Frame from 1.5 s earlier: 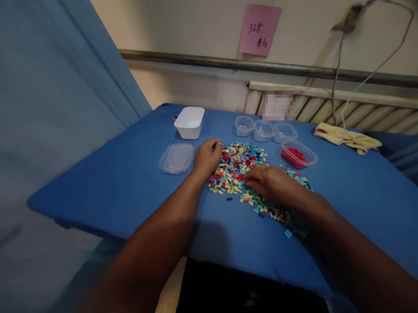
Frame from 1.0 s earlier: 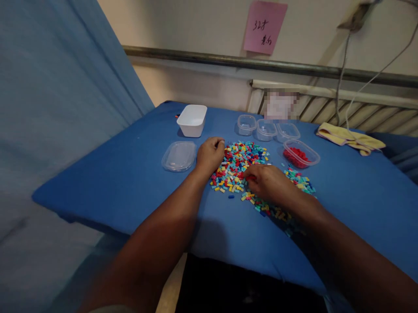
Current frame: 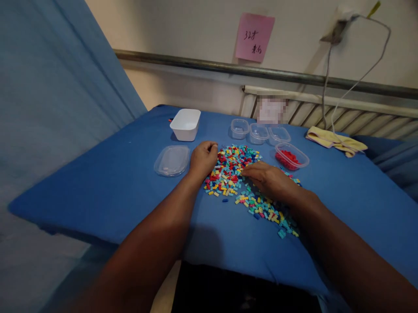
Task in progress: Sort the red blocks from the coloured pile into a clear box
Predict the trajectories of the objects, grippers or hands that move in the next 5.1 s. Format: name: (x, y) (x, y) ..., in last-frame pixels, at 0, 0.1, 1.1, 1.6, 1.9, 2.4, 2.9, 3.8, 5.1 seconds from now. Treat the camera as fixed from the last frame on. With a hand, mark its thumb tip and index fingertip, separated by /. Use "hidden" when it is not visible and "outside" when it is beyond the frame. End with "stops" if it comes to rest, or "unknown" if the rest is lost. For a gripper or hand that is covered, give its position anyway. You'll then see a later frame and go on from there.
right hand: (249, 177)/(240, 177) (250, 178)/(243, 178) (257, 180)/(250, 181) (258, 182)/(250, 182) (259, 177)/(249, 175) (253, 170)/(246, 166) (247, 170)/(242, 171) (292, 153)/(291, 150) (256, 180)/(246, 179)

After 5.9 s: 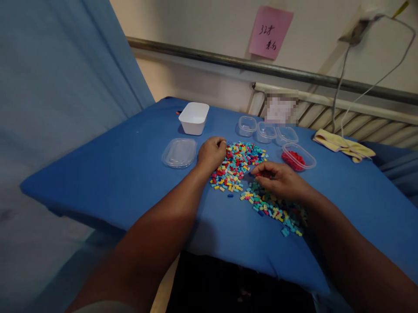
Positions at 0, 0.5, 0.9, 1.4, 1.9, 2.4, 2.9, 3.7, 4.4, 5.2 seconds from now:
right hand: (256, 180)/(251, 177) (262, 169)/(260, 164) (293, 153)/(288, 147) (265, 164)/(253, 158) (260, 166)/(255, 162) (264, 166)/(256, 161) (253, 166)/(246, 164) (253, 167)/(244, 167) (255, 171)/(249, 171) (266, 162)/(263, 162)

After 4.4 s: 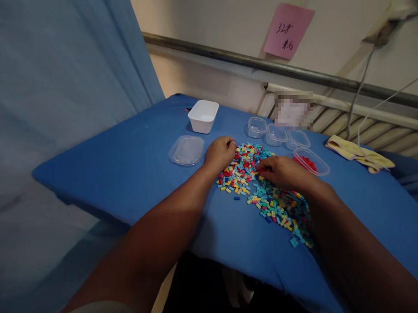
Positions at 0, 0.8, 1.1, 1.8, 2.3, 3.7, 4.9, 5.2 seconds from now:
right hand: (263, 173)/(256, 173) (276, 164)/(272, 165) (311, 161)/(310, 162) (262, 178)/(256, 180) (264, 181)/(259, 183) (253, 187)/(246, 190) (313, 157)/(310, 153) (250, 178)/(243, 178)

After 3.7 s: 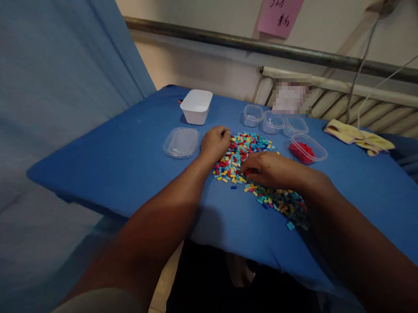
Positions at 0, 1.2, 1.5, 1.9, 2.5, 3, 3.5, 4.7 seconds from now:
right hand: (249, 176)/(242, 179) (309, 143)/(306, 139) (245, 167)/(238, 168) (246, 172)/(238, 175) (242, 173)/(235, 176) (238, 172)/(235, 174) (235, 182)/(237, 186) (307, 148)/(305, 146)

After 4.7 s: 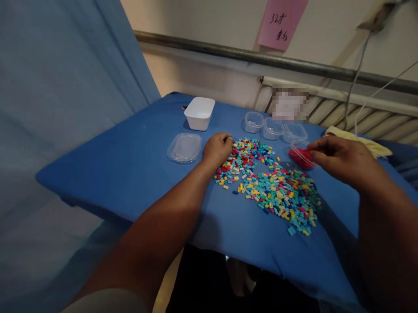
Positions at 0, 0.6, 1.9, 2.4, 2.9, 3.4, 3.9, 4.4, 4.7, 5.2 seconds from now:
pile of small coloured blocks: (264, 179) (264, 179) (260, 178) (256, 176) (260, 176) (256, 175) (257, 175) (257, 174) (256, 174) (259, 172)
left hand: (229, 139)/(233, 141) (227, 136)/(229, 136) (244, 172)/(239, 151) (266, 154)/(262, 142) (252, 162)/(250, 146) (262, 158)/(256, 144) (255, 167)/(249, 149) (258, 161)/(251, 146) (262, 159)/(254, 145) (293, 183)/(283, 163)
right hand: (307, 154)/(305, 151) (298, 172)/(290, 164) (291, 179)/(274, 176) (294, 176)/(278, 176) (293, 177)/(277, 175) (285, 184)/(272, 172) (290, 181)/(275, 170) (288, 181)/(273, 170) (289, 181)/(274, 171) (295, 176)/(279, 164)

